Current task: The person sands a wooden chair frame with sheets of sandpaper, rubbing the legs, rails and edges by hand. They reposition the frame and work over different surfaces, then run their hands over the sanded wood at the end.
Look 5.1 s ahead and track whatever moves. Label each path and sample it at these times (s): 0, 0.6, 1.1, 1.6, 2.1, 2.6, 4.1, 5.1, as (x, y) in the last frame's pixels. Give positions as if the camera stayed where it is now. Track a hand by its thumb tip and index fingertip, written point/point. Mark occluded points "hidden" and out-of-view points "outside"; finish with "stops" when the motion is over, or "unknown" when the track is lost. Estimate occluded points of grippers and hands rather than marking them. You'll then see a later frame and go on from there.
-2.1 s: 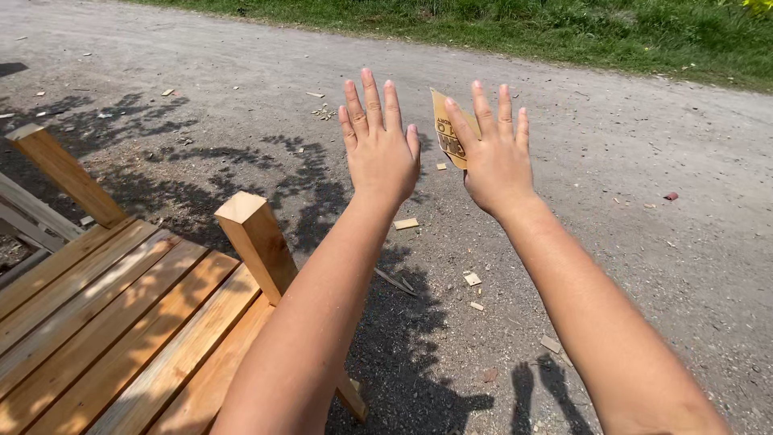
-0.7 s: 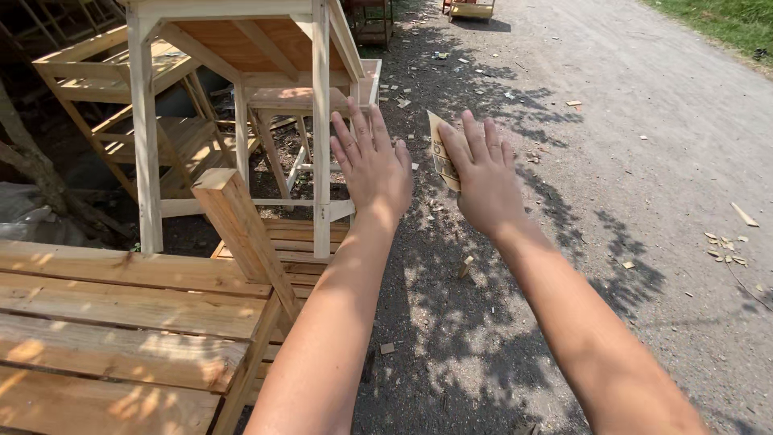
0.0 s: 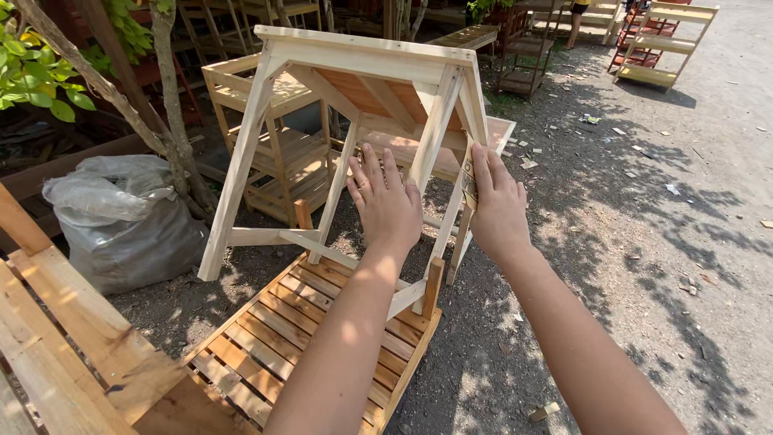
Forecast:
sandpaper sheet (tan back, dark grit): (470, 179) (469, 105) (452, 100) (449, 124) (448, 107) (446, 100) (448, 112) (448, 121)
left hand: (410, 183)/(383, 148) (415, 123)/(397, 103) (413, 124)/(427, 136) (416, 128)/(431, 136) (421, 129)/(432, 139) (418, 127)/(433, 139) (408, 133)/(425, 139) (399, 107)/(392, 66)
right hand: (470, 196)/(478, 145) (460, 124)/(459, 84) (422, 120)/(435, 95) (424, 128)/(439, 101) (429, 127)/(443, 99) (431, 119)/(447, 97) (418, 125)/(434, 92) (409, 122)/(425, 93)

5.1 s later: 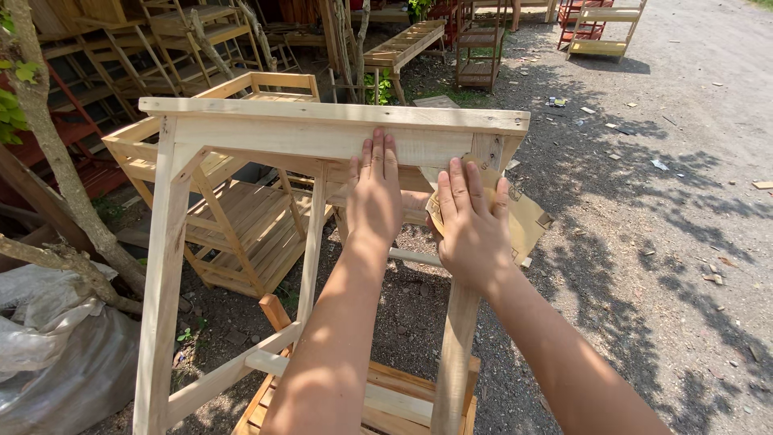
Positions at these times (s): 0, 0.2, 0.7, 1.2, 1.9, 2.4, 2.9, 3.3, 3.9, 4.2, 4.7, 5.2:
sandpaper sheet (tan back, dark grit): (495, 217) (496, 216) (489, 225) (426, 208) (420, 172) (430, 188) (427, 180) (422, 192) (402, 174) (405, 173) (423, 193) (415, 199)
left hand: (403, 188)/(385, 135) (402, 187)/(384, 136) (405, 192)/(374, 134) (420, 200)/(411, 175) (459, 184)/(437, 139) (469, 208)/(459, 158) (469, 183)/(431, 145) (454, 192)/(421, 150) (442, 184)/(392, 153) (440, 185)/(397, 160) (455, 187)/(404, 157) (433, 188)/(400, 179)
right hand: (431, 223)/(448, 176) (429, 231)/(447, 185) (426, 238)/(430, 195) (461, 178)/(443, 180) (480, 116)/(472, 113) (497, 108)/(479, 112) (482, 119)/(477, 117) (479, 117)/(477, 117) (454, 129)/(486, 101) (454, 131)/(486, 102) (453, 145)/(507, 138) (448, 158)/(478, 151)

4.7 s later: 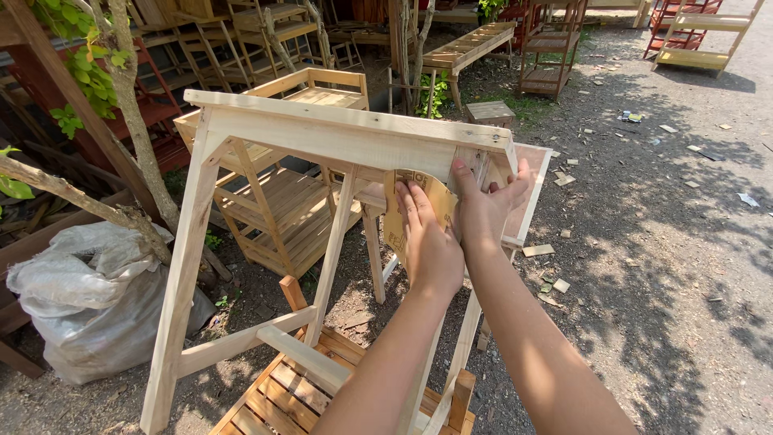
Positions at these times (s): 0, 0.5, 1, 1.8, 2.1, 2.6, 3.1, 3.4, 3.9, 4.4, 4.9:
sandpaper sheet (tan back, dark grit): (417, 211) (416, 215) (407, 193) (399, 222) (387, 199) (400, 227) (398, 210) (398, 235) (405, 210) (397, 228) (393, 218)
left hand: (451, 210)/(402, 174) (433, 206)/(407, 192) (417, 197)/(396, 186) (443, 205)/(423, 173) (444, 204)/(408, 164) (437, 226)/(424, 181) (434, 236)/(443, 187) (430, 248)/(443, 200) (414, 249)/(438, 203) (424, 245)/(437, 198) (431, 237)/(430, 190)
right hand: (459, 166)/(523, 162) (450, 179)/(488, 173) (452, 178)/(489, 172) (460, 180)/(489, 170) (458, 185)/(487, 174) (457, 193)/(481, 180) (465, 189)/(482, 177) (471, 175)/(488, 167) (467, 184)/(492, 173) (457, 187)/(484, 173) (453, 190)/(475, 176)

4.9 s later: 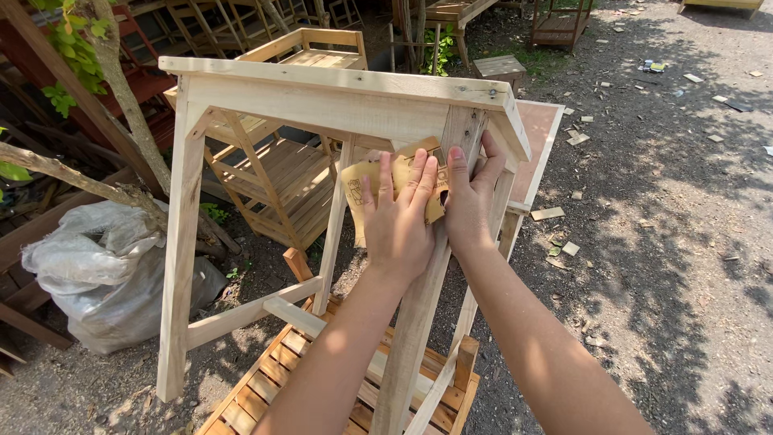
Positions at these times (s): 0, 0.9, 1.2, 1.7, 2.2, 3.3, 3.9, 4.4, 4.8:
sandpaper sheet (tan back, dark grit): (393, 187) (355, 141) (387, 161) (326, 140) (283, 132) (323, 103) (286, 112) (297, 112) (346, 121)
left hand: (434, 207)/(431, 155) (397, 146)/(367, 103) (420, 186)/(409, 138) (357, 125)/(326, 100) (319, 116)/(287, 99) (345, 64)/(307, 55) (299, 74)/(267, 89) (311, 92)/(275, 93) (379, 99)/(337, 100)
right hand: (457, 154)/(482, 137) (457, 152)/(497, 133) (449, 144)/(515, 94) (443, 136)/(502, 75) (441, 146)/(466, 83) (447, 148)/(522, 93) stops

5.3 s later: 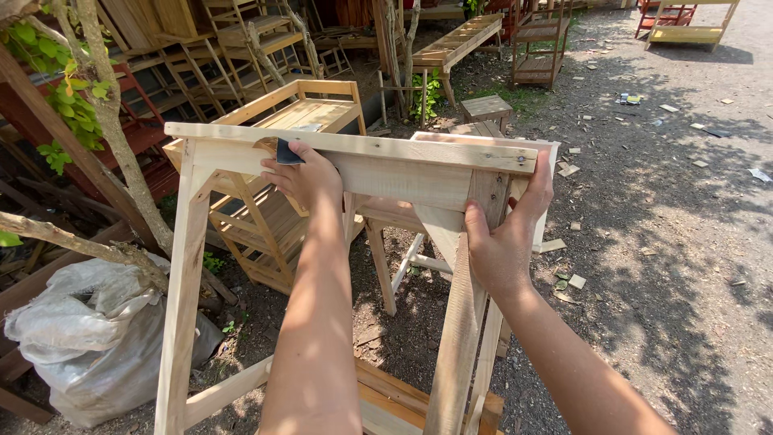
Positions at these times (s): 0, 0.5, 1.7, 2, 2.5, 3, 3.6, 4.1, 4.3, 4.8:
sandpaper sheet (tan back, dark grit): (285, 167) (332, 162) (409, 205) (375, 198) (412, 210) (344, 189) (396, 205) (395, 197) (422, 220) (425, 220)
left hand: (295, 139)/(263, 158) (351, 153)/(307, 161) (444, 203)/(419, 172) (419, 191)/(383, 167) (443, 221)/(419, 178) (392, 186)/(360, 163) (424, 194)/(397, 167) (438, 231)/(421, 182) (444, 239)/(443, 188) (419, 258)/(439, 210)
right hand: (474, 206)/(547, 153) (475, 201)/(548, 153) (472, 203)/(537, 151) (471, 201)/(539, 151) (470, 204)/(536, 156) (469, 203)/(532, 157) (469, 208)/(529, 161) (479, 204)/(525, 165) (480, 203)/(526, 166) (475, 249)/(465, 223)

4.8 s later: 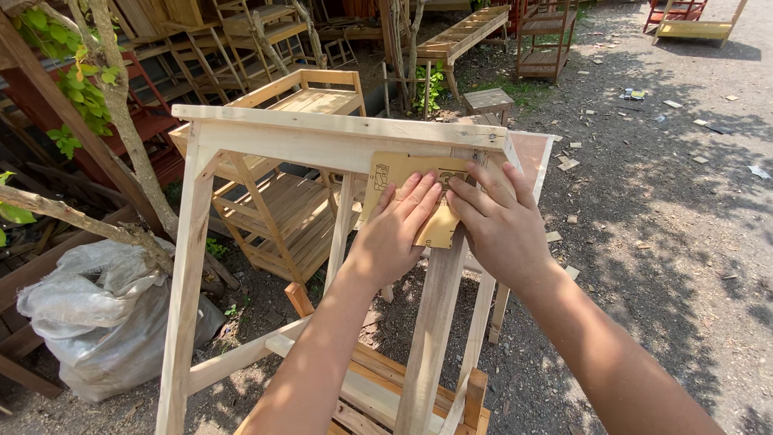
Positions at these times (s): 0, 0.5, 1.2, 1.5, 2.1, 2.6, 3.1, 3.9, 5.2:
sandpaper sheet (tan back, dark grit): (418, 198) (436, 212) (439, 217) (438, 229) (436, 192) (433, 225) (434, 213) (431, 233) (412, 308)
left hand: (413, 234)/(431, 189) (424, 219)/(436, 178) (419, 219)/(433, 180) (420, 224)/(433, 184) (409, 225)/(427, 182) (403, 227)/(423, 182) (418, 222)/(429, 182) (417, 244)/(429, 205) (401, 315)/(408, 273)
right hand: (464, 226)/(454, 201) (480, 227)/(449, 193) (466, 236)/(443, 203) (472, 240)/(444, 206) (463, 226)/(439, 197) (456, 242)/(436, 207) (462, 235)/(439, 209) (464, 265)/(439, 228) (442, 331)/(418, 295)

